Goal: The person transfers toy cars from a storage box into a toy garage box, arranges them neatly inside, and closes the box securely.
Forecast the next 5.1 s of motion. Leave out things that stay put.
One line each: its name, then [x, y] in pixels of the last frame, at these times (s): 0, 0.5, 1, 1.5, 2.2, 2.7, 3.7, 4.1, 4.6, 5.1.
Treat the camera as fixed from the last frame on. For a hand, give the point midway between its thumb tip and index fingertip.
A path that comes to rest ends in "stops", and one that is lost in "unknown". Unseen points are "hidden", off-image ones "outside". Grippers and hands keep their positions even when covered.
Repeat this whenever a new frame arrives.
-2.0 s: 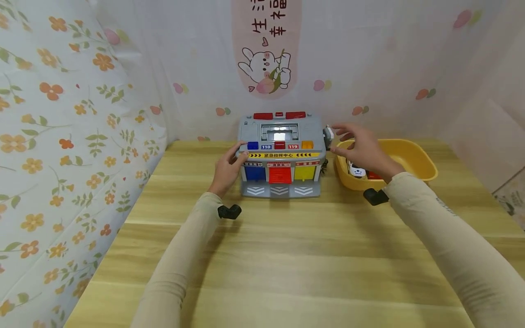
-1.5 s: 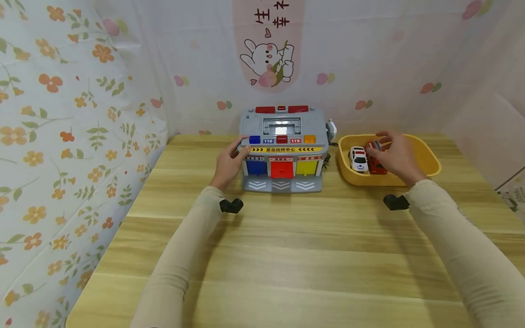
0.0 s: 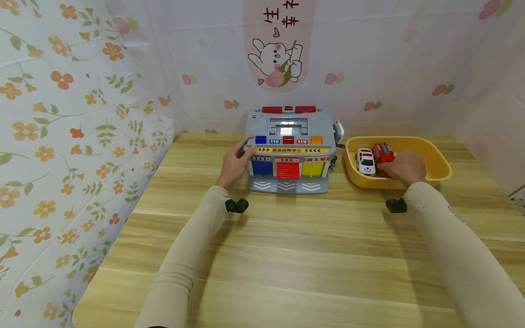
red toy fire truck: [384, 157] [385, 156] [386, 152] [384, 146] [376, 153] [370, 161] [349, 180] [335, 188] [311, 189] [303, 185]
right hand: [393, 168] [397, 164] [396, 159] [394, 146] [384, 150] [378, 159] [356, 181] [340, 188] [315, 189] [305, 183]

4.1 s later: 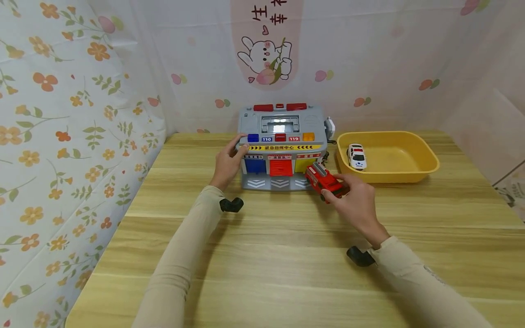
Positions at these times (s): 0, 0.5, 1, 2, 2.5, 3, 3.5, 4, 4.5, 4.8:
red toy fire truck: [325, 181] [302, 184] [295, 181] [288, 179] [282, 182] stops
right hand: [333, 183] [308, 185] [298, 180] [289, 176] [284, 180] [284, 184] [286, 186] [289, 187] [294, 188] [295, 188]

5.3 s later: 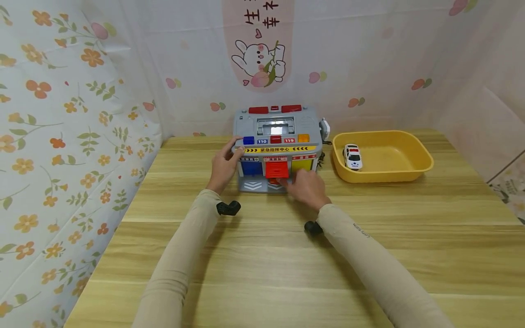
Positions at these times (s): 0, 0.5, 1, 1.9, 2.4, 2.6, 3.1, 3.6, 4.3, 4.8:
right hand: [289, 186] [292, 182] [292, 183] [308, 175] [310, 170] [311, 165] unknown

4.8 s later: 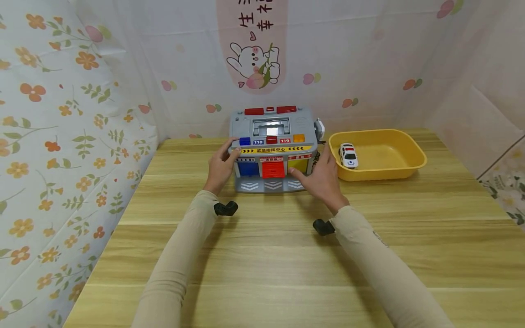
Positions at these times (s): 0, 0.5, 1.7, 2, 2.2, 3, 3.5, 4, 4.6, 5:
right hand: [312, 154] [307, 150] [281, 157] [282, 157] [281, 155] [283, 151] [282, 152] [282, 155] [281, 156] [291, 147]

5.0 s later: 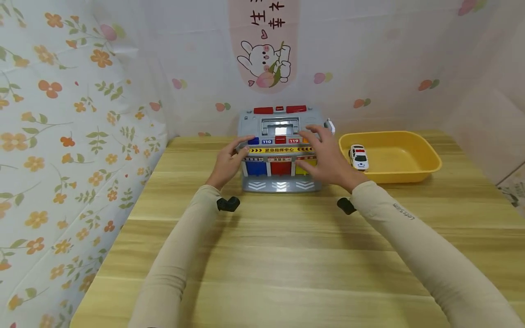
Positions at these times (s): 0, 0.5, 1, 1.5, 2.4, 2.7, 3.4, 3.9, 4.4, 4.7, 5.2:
white toy police car: [358, 158] [358, 158] [358, 157] [358, 155] [357, 154] [357, 153] [358, 149] [358, 145] [354, 153] [350, 161] [340, 174]
right hand: [300, 147] [359, 150] [367, 159] [365, 161] [364, 161] [364, 162] [364, 158] [364, 150] [361, 158] [357, 166] [348, 179]

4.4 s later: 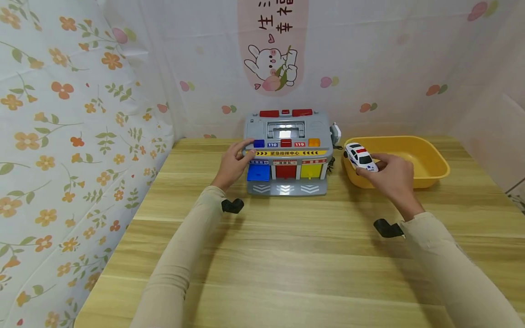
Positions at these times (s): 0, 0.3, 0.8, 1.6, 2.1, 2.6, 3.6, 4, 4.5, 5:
white toy police car: [360, 158] [356, 165] [345, 178] [319, 188] [294, 190] [282, 189] [265, 187] [262, 187] [261, 188] [260, 191]
right hand: [367, 163] [363, 170] [354, 184] [327, 196] [300, 197] [287, 198] [267, 192] [263, 188] [265, 193] [267, 195]

